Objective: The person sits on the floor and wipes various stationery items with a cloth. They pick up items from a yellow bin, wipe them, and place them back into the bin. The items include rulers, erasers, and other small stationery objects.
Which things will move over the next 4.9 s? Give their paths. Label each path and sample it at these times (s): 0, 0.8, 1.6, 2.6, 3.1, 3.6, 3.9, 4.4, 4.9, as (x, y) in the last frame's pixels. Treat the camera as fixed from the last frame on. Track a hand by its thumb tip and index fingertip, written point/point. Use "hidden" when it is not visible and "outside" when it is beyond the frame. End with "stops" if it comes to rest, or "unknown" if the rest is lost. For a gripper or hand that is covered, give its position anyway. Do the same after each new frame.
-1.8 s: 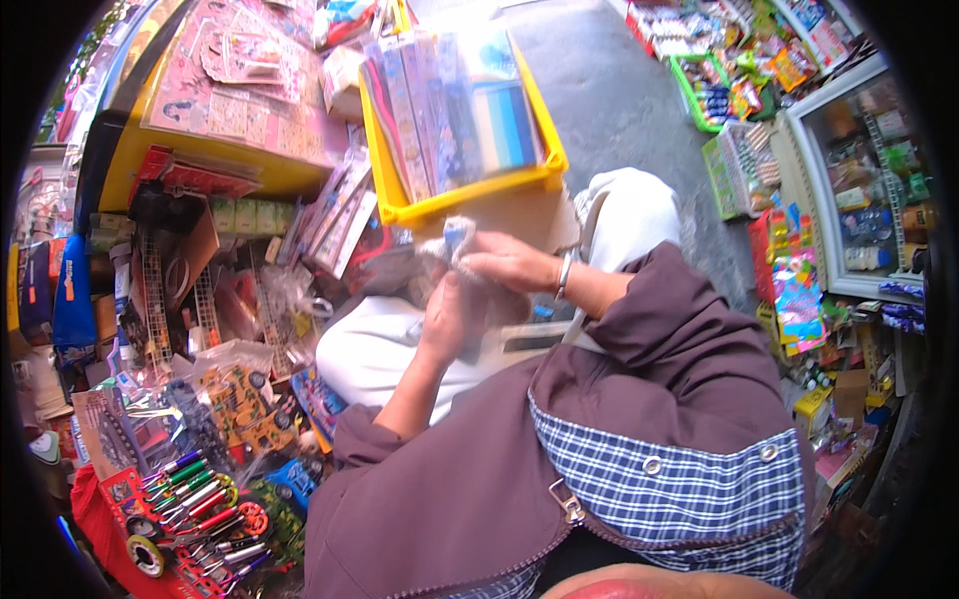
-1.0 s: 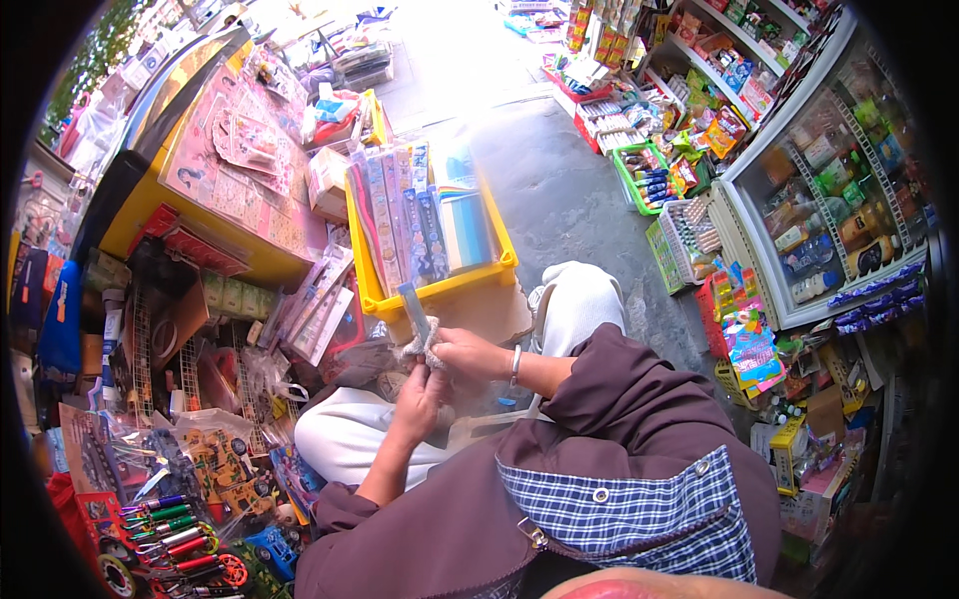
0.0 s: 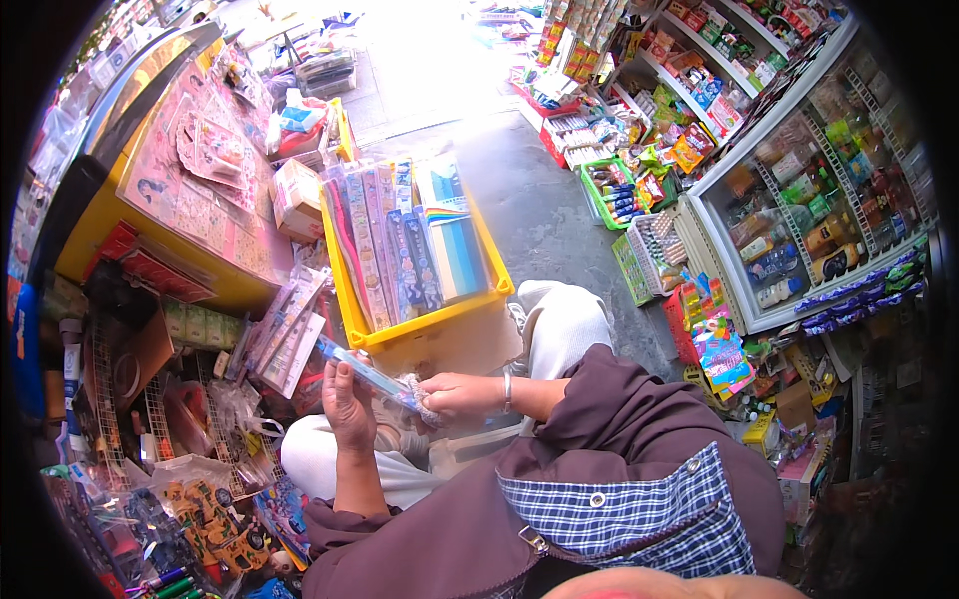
long clear stationery case with blue cap: (372, 376) (411, 401) (395, 391) (394, 387) (386, 387) (413, 376) (390, 370) (408, 377) (402, 377)
grey wiping cloth: (418, 395) (425, 393) (418, 385) (424, 410) (422, 424) (437, 387) (429, 359) (441, 342) (442, 343)
left hand: (343, 365)/(350, 354) (400, 374)/(403, 368) (375, 375)/(391, 365) (360, 367)/(385, 359) (356, 366)/(379, 361) (402, 371)/(424, 357) (377, 367)/(398, 346) (407, 373)/(412, 351) (415, 374)/(408, 352)
right hand: (428, 407)/(419, 422) (421, 391)/(407, 395) (414, 389)/(417, 397) (419, 415)/(425, 414) (421, 416)/(426, 417) (420, 382)/(424, 389) (431, 360)/(426, 361) (432, 358)/(429, 336) (437, 357)/(461, 356)

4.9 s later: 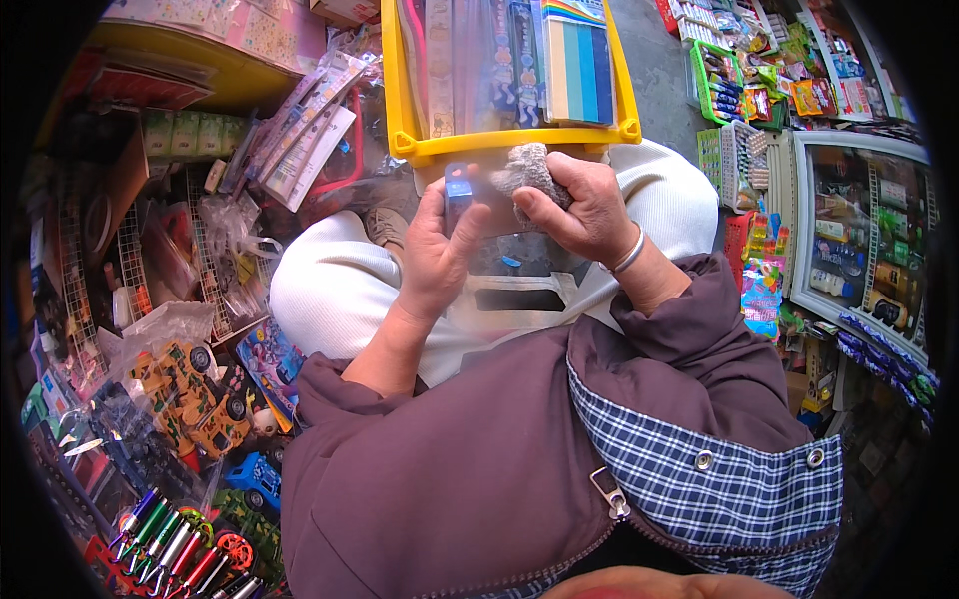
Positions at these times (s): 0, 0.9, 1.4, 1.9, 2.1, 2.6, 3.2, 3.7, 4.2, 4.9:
long clear stationery case with blue cap: (460, 210) (486, 228) (486, 227) (485, 227) (483, 225) (451, 210) (476, 216) (482, 230) (479, 220) (485, 208)
grey wiping cloth: (530, 177) (527, 213) (527, 218) (525, 221) (525, 235) (518, 227) (512, 242) (510, 258) (512, 245) (517, 238)
left hand: (483, 210)/(474, 176) (500, 232)/(495, 193) (496, 233)/(488, 195) (495, 235)/(488, 200) (500, 234)/(488, 201) (443, 195)/(458, 183) (444, 190)/(476, 189) (448, 188)/(475, 202) (437, 181)/(461, 183) (494, 212)/(492, 188)
right hand: (522, 195)/(548, 199) (498, 210)/(503, 199) (499, 216)/(508, 211) (497, 215)/(508, 212) (498, 230)/(508, 224) (495, 229)/(494, 212) (487, 241)/(458, 185) (483, 252)/(458, 197) (484, 248)/(490, 230) (482, 240)/(486, 218)

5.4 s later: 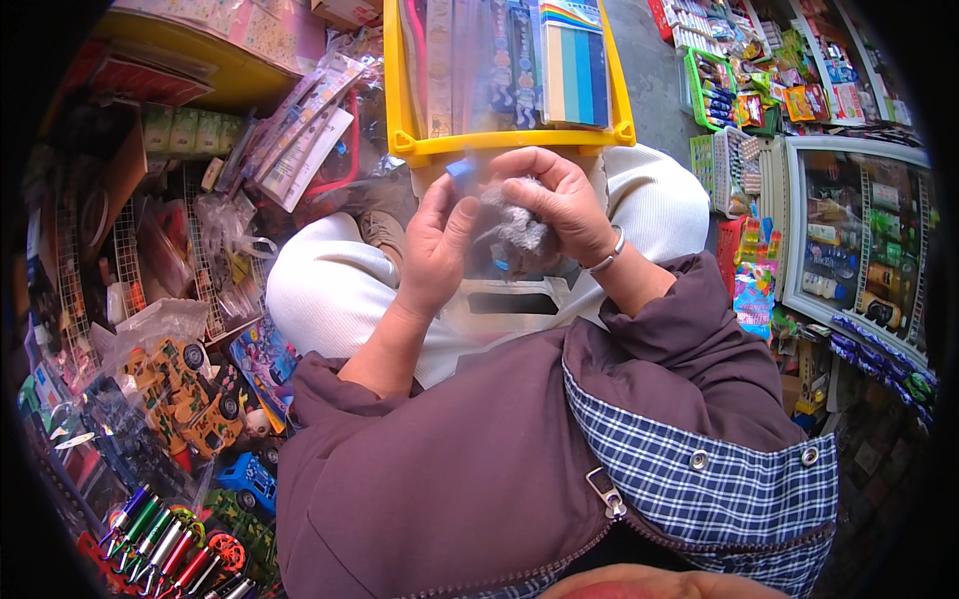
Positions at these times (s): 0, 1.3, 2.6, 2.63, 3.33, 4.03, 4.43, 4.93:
long clear stationery case with blue cap: (472, 202) (477, 214) (502, 204) (503, 205) (506, 200) (509, 208) (511, 205) (512, 213)
grey wiping cloth: (521, 232) (503, 249) (536, 215) (537, 215) (529, 230) (531, 230) (530, 233) (540, 227)
left hand: (470, 201)/(470, 166) (462, 204)/(488, 186) (505, 231)/(499, 174) (505, 231)/(499, 177) (504, 242)/(495, 211) (509, 255)/(500, 220) (510, 253)/(503, 215) (517, 256)/(507, 224)
right hand: (505, 187)/(496, 163) (495, 224)/(495, 200) (523, 187)/(522, 170) (527, 185)/(525, 168) (516, 203)/(506, 182) (519, 190)/(502, 184) (512, 201)/(501, 189) (531, 176)/(510, 169)

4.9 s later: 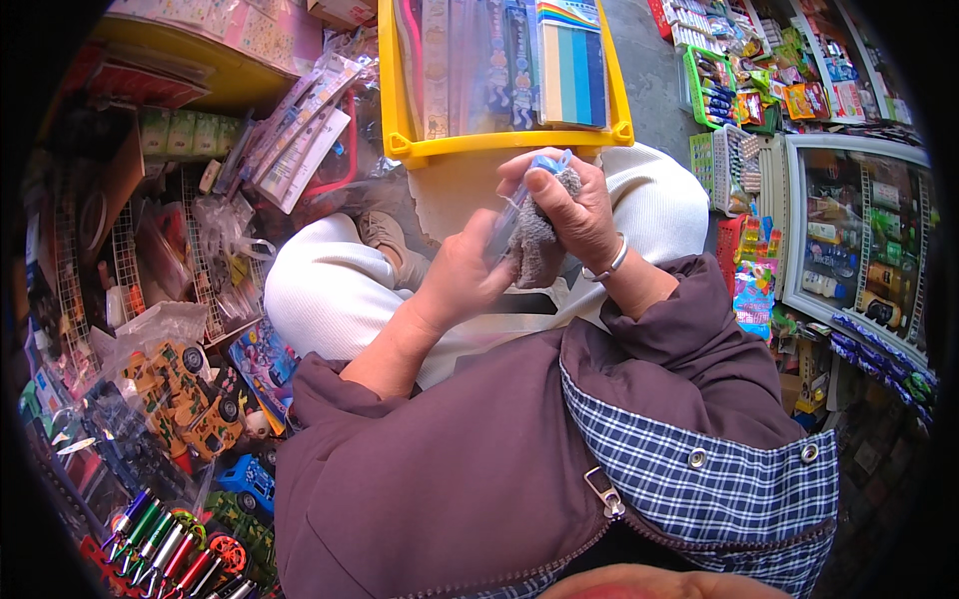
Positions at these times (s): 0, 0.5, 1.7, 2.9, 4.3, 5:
long clear stationery case with blue cap: (509, 214) (509, 206) (512, 191) (510, 187) (505, 185) (520, 198)
grey wiping cloth: (538, 229) (529, 234) (522, 236) (527, 234) (519, 238) (540, 218)
left hand: (515, 257)/(505, 225) (507, 256)/(502, 212) (508, 256)/(502, 204) (510, 260)/(501, 217) (504, 257)/(503, 221) (504, 256)/(498, 226)
right hand: (529, 177)/(507, 170) (514, 193)/(497, 190) (496, 215)/(481, 201) (497, 207)/(482, 190) (487, 221)/(476, 197) (522, 167)/(511, 148)

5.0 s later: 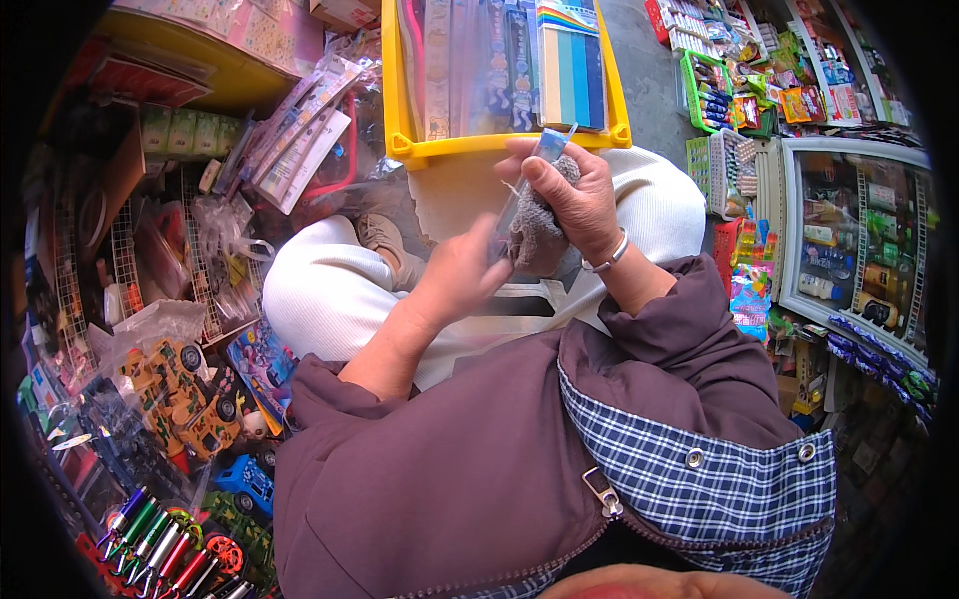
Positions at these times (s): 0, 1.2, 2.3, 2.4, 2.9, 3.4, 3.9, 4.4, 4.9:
long clear stationery case with blue cap: (520, 199) (509, 191) (493, 193) (482, 201) (428, 197) (479, 190) (423, 123) (455, 41) (503, 44)
grey wiping cloth: (539, 219) (521, 231) (509, 235) (510, 242) (488, 256) (520, 202) (491, 219) (502, 212) (493, 212)
left hand: (504, 257)/(497, 228) (499, 260)/(495, 218) (469, 210)/(477, 186) (483, 219)/(490, 190) (441, 205)/(454, 174) (473, 218)/(469, 181) (409, 146)/(403, 119) (449, 72)/(421, 64) (495, 52)/(458, 36)
right hand: (522, 168)/(512, 149) (491, 207)/(478, 184) (482, 229)/(474, 212) (481, 238)/(471, 219) (474, 268)/(471, 256) (494, 187)/(488, 180) (470, 214)/(461, 210) (483, 213)/(466, 186) (477, 215)/(467, 203)

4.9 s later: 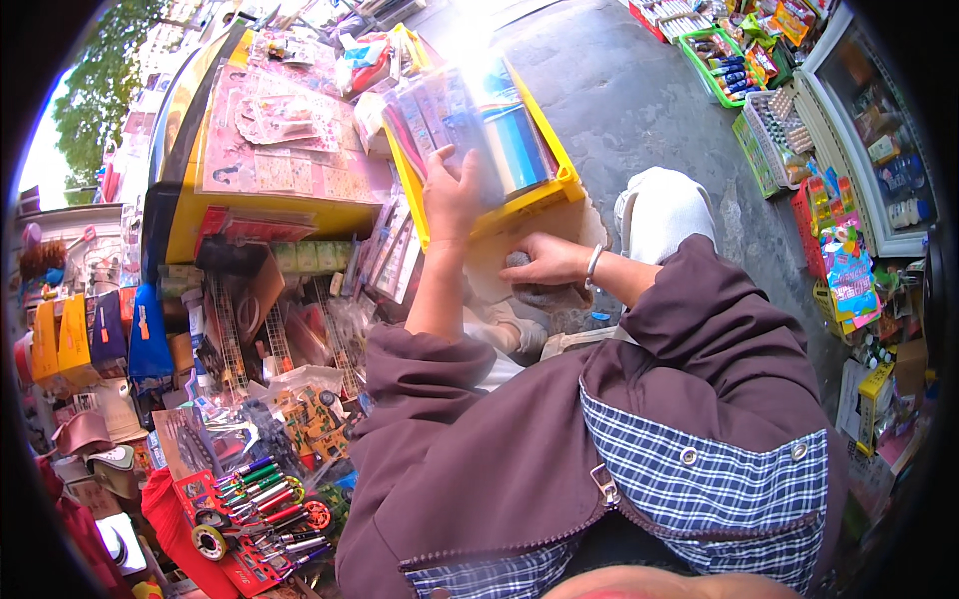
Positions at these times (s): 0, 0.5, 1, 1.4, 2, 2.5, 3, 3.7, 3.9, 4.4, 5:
grey wiping cloth: (520, 270) (515, 271) (515, 270) (528, 264) (502, 274) (486, 309) (536, 295) (508, 279) (506, 280) (499, 279) (517, 292)
left hand: (470, 155)/(449, 152) (471, 173)/(447, 158) (474, 182)/(451, 166) (470, 205)/(456, 190) (485, 288)/(479, 295) (474, 306)/(461, 297) (471, 313)/(464, 282) (489, 316)/(495, 283) (494, 307)/(498, 277) (474, 283)/(478, 273) (487, 287)/(505, 268)
right hand: (502, 275)/(502, 268) (500, 282)/(497, 270) (501, 282)/(498, 269) (505, 264)/(497, 253) (497, 282)/(495, 265) (501, 292)/(513, 290) (515, 269)/(508, 286) (521, 269)/(511, 281) (521, 270)/(508, 278) (509, 257)/(501, 253) (506, 258)/(494, 253)

